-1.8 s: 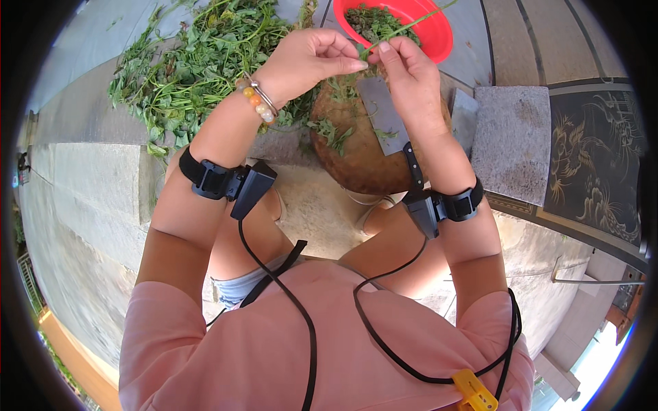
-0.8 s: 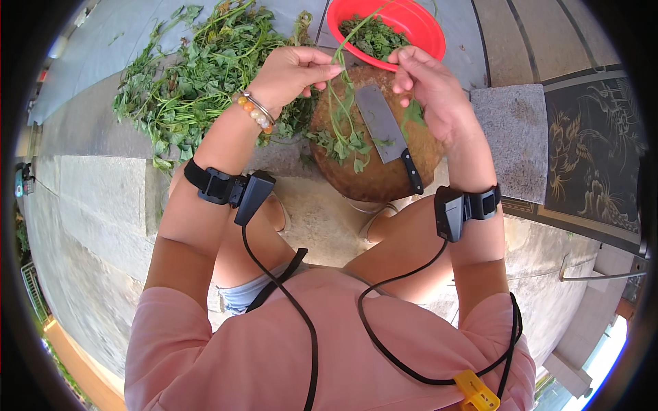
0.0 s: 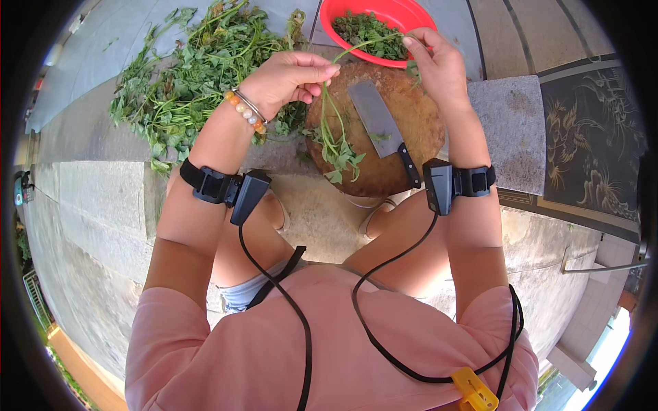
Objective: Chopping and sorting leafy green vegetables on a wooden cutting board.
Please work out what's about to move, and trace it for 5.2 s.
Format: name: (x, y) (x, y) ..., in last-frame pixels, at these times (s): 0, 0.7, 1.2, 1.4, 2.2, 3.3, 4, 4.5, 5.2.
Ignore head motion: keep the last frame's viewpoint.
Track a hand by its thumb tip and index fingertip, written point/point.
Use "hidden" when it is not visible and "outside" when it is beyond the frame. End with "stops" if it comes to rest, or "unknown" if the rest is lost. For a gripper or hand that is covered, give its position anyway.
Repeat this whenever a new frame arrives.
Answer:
thin leafy green vine: (327, 86) (329, 88) (329, 85) (327, 84) (330, 74) (349, 51) (339, 51) (224, 168) (187, 224)
left hand: (332, 69)/(334, 75) (337, 61)/(334, 68) (346, 60)/(334, 78) (344, 61)/(332, 79) (319, 30)/(324, 39) (331, 33)/(344, 45) (330, 34)/(335, 49) (112, 63)/(125, 61) (174, 227)/(181, 235)
right hand: (409, 41)/(409, 39) (329, 82)/(338, 84) (360, 71)/(364, 65) (358, 70)/(360, 63) (340, 76)/(332, 82) (371, 49)/(360, 58) (352, 72)/(352, 76) (417, 42)/(406, 43) (357, 107)/(357, 113)

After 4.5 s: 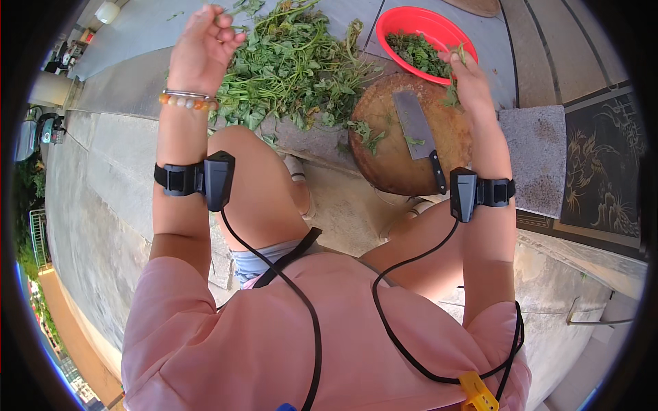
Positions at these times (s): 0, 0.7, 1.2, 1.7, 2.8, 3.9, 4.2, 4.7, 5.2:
thin leafy green vine: (268, 142) (215, 198) hidden hidden hidden hidden hidden hidden hidden
bunch of leafy green stalks: hidden hidden hidden (214, 82) outside (365, 49) (375, 54) (390, 55) (399, 56)
left hand: (206, 15)/(217, 17) (201, 197)/(205, 207) (221, 90)/(217, 82) (213, 70)/(210, 69) outside (373, 61)/(358, 58) (377, 68)/(363, 61) (374, 45)/(380, 48) (399, 56)/(405, 63)
right hand: (452, 57)/(443, 58) (397, 114)/(396, 120) (394, 121)/(404, 101) (398, 123)/(401, 100) (390, 110)/(389, 87) (403, 48)/(391, 46) (414, 45)/(400, 45) (407, 55)/(391, 54) (405, 58)/(394, 61)

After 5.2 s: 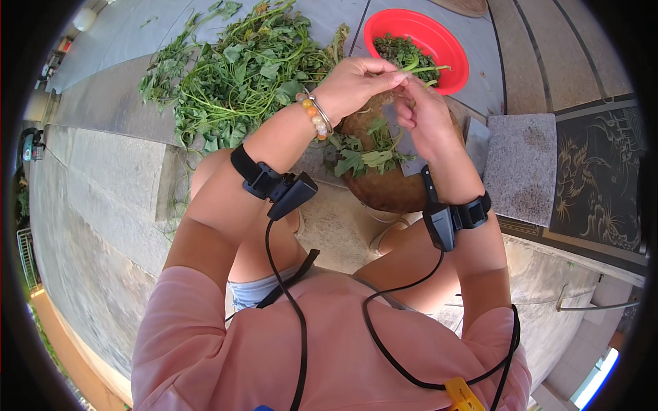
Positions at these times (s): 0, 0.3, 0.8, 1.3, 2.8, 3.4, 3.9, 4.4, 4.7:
bunch of leafy green stalks: (401, 74) (407, 75) (399, 121) (365, 171) hidden hidden hidden hidden hidden
thick leafy green vine: hidden hidden hidden hidden (389, 99) (389, 105) (379, 103) (380, 112) (374, 103)
handful of green leaves: hidden hidden hidden hidden (477, 130) (429, 111) (439, 120) (448, 128) (422, 137)
left hand: (403, 77)/(407, 82) (404, 89)/(400, 85) (292, 9)/(301, 7) outside (394, 104)/(392, 106) (398, 104)/(396, 102) (391, 87)/(387, 85) (396, 97)/(396, 95) (385, 81)/(385, 83)
right hand: (407, 77)/(393, 79) (422, 68)/(396, 73) (455, 79)/(430, 91) (380, 134)/(389, 134) (481, 77)/(479, 80) (429, 95)/(430, 90) (396, 96)/(386, 106) (440, 81)/(439, 77) (401, 102)/(399, 107)

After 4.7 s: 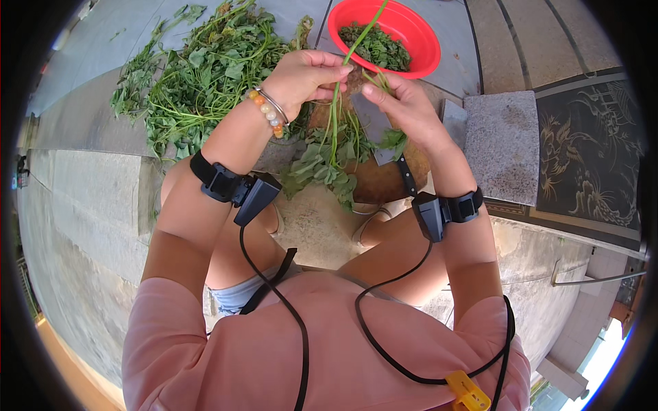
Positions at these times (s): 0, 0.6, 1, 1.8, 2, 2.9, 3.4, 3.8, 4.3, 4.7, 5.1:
thick leafy green vine: (337, 92) (347, 98) (344, 100) (336, 101) (339, 98) (316, 104) (314, 98) (318, 83) (340, 76) (202, 42) (115, 209)
handful of green leaves: (391, 123) (372, 95) (410, 108) (388, 103) (384, 99) (337, 118) (343, 146) (340, 161) (371, 131) (368, 189) (346, 206)
left hand: (347, 68)/(349, 71) (357, 73)/(358, 74) (358, 70)/(362, 69) (350, 59)/(360, 63) (354, 65)/(365, 68) (330, 47)/(350, 44) (304, 30)/(326, 26) (294, 18)/(307, 14) (331, 34)/(349, 45) (169, 11)/(178, 11) (106, 204)/(110, 197)
right hand: (366, 89)/(364, 94) (363, 94)/(368, 84) (399, 64)/(388, 67) (362, 104)/(355, 94) (367, 97)/(360, 86) (332, 128)/(331, 119) (333, 113)/(325, 114) (333, 112)/(313, 112) (374, 83)/(364, 95) (393, 108)/(381, 127) (332, 172)/(329, 185)

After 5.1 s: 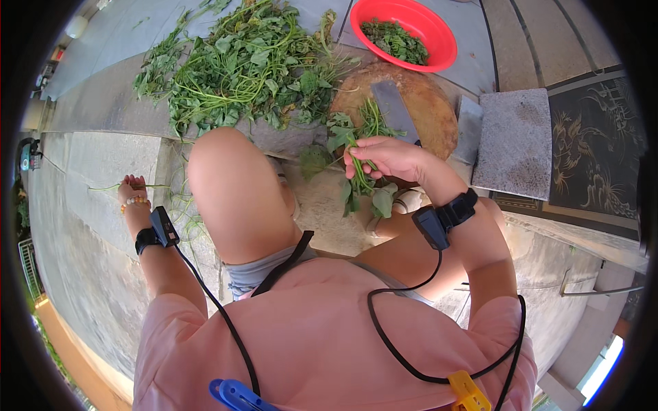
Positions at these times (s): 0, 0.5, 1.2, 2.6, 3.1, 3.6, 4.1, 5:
handful of green leaves: (365, 183) (365, 149) (362, 142) (372, 137) stops
long curved leafy vine: hidden hidden hidden hidden hidden (280, 79) (332, 66) (363, 83)
left hand: (123, 180)/(128, 174) (180, 89)/(180, 81) (330, 97)/(336, 88) (337, 97)/(332, 97) (267, 111)/(256, 100) (286, 82)/(276, 90) (478, 93)/(463, 88) (368, 93)/(364, 88)
right hand: (353, 152)/(349, 164) (371, 119)/(380, 112) (365, 121)/(372, 103) (377, 109)/(375, 98) (373, 118)/(370, 108) (380, 116)/(377, 105) (359, 82)/(346, 76) (418, 51)/(407, 62)

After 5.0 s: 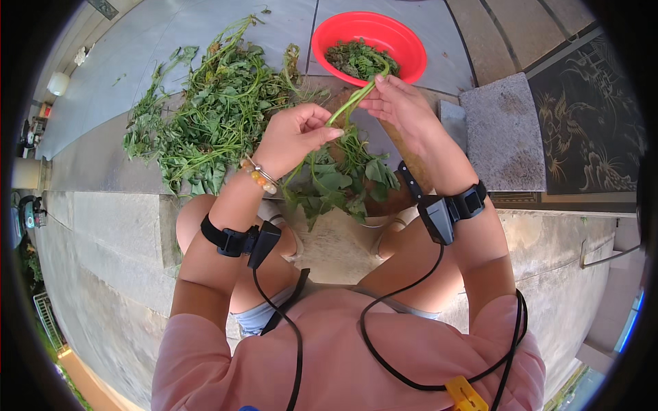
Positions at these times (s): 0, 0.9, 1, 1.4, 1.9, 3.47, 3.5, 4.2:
long curved leafy vine: (329, 123) (318, 112) (321, 116) (331, 129) (324, 127) (315, 131) (312, 131) (323, 136)
left hand: (336, 132)/(332, 127) (315, 116)/(319, 118) (323, 117)/(329, 122) (333, 128)/(340, 134) (325, 115)/(333, 113) (318, 113)/(322, 117) (315, 110)/(319, 113) (330, 124)/(333, 126)
right hand: (378, 76)/(370, 89) (390, 78)/(385, 88) (360, 92)/(359, 100) (393, 81)/(397, 78) (340, 116)/(336, 128) (381, 95)/(381, 93) (374, 97)/(371, 96) (377, 89)/(382, 86)

